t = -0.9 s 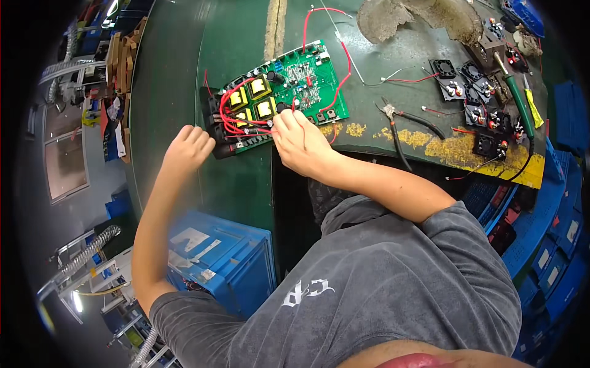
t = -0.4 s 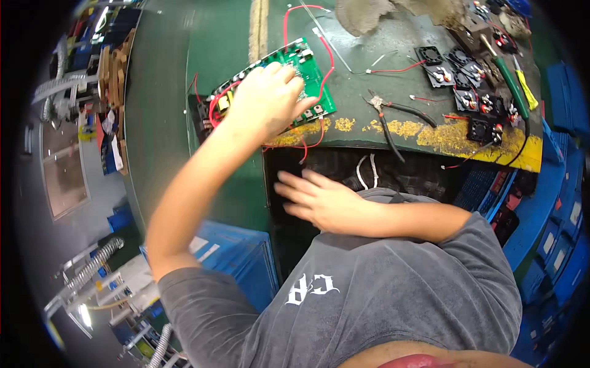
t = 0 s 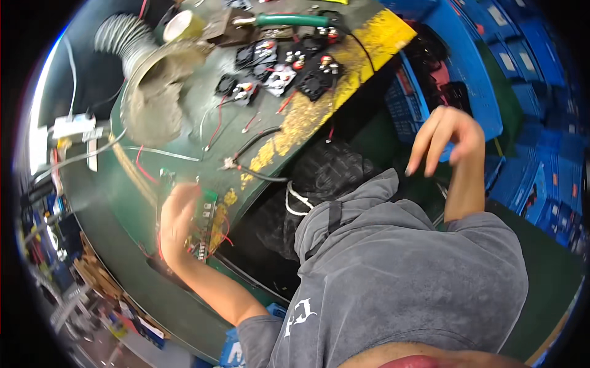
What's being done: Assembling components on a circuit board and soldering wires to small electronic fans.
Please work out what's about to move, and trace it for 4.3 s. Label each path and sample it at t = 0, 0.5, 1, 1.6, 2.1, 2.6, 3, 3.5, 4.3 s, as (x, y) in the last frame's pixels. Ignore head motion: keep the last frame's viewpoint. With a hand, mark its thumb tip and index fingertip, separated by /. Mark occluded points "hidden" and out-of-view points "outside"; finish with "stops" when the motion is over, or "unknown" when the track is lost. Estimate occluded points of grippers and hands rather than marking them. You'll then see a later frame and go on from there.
black vented plastic panel with sockets: hidden (458, 102) (456, 94) (455, 74) (216, 194) (169, 207) (166, 200) (169, 180) (183, 174)
thick red wire with metal terminal: hidden (182, 228) (166, 219) (171, 214) (174, 228) (175, 208) (172, 215) (175, 206) (179, 213)
left hand: (196, 199)/(196, 192) (188, 219)/(184, 210) (176, 213)/(178, 205) (190, 195)/(185, 187) (186, 199)/(190, 187) (168, 191)/(183, 172) (165, 191)/(173, 176) (175, 192)/(174, 181) (193, 201)/(191, 194)
right hand: (455, 167)/(433, 170) (436, 94)/(443, 101) (470, 88)/(469, 93) (467, 20)/(438, 15) (166, 134)/(194, 174) (161, 211)/(172, 186) (164, 205)/(131, 161) (160, 173)/(140, 158) (164, 171)/(162, 178)

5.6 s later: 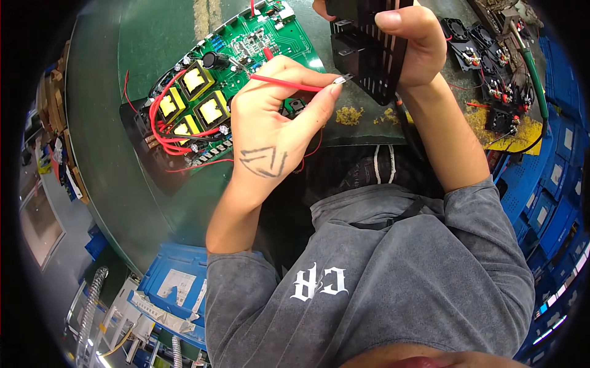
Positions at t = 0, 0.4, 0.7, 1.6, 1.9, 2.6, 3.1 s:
black vented plastic panel with sockets: (371, 39) (373, 38) (359, 34) (347, 29) (346, 35) (336, 46) (335, 47)
thick red wire with metal terminal: (293, 85) (298, 82) (303, 81) (305, 87) (318, 96) stops
left hand: (333, 90)/(333, 81) (337, 85)/(336, 76) (342, 86)/(339, 79) (278, 45)/(311, 55) (302, 64)/(298, 60) (298, 76)/(299, 54) (312, 71)/(317, 76)
right hand: (372, 20)/outside (388, 42)/outside (364, 28)/outside (329, 12)/outside (320, 39)/outside (316, 61)/outside (315, 59)/outside

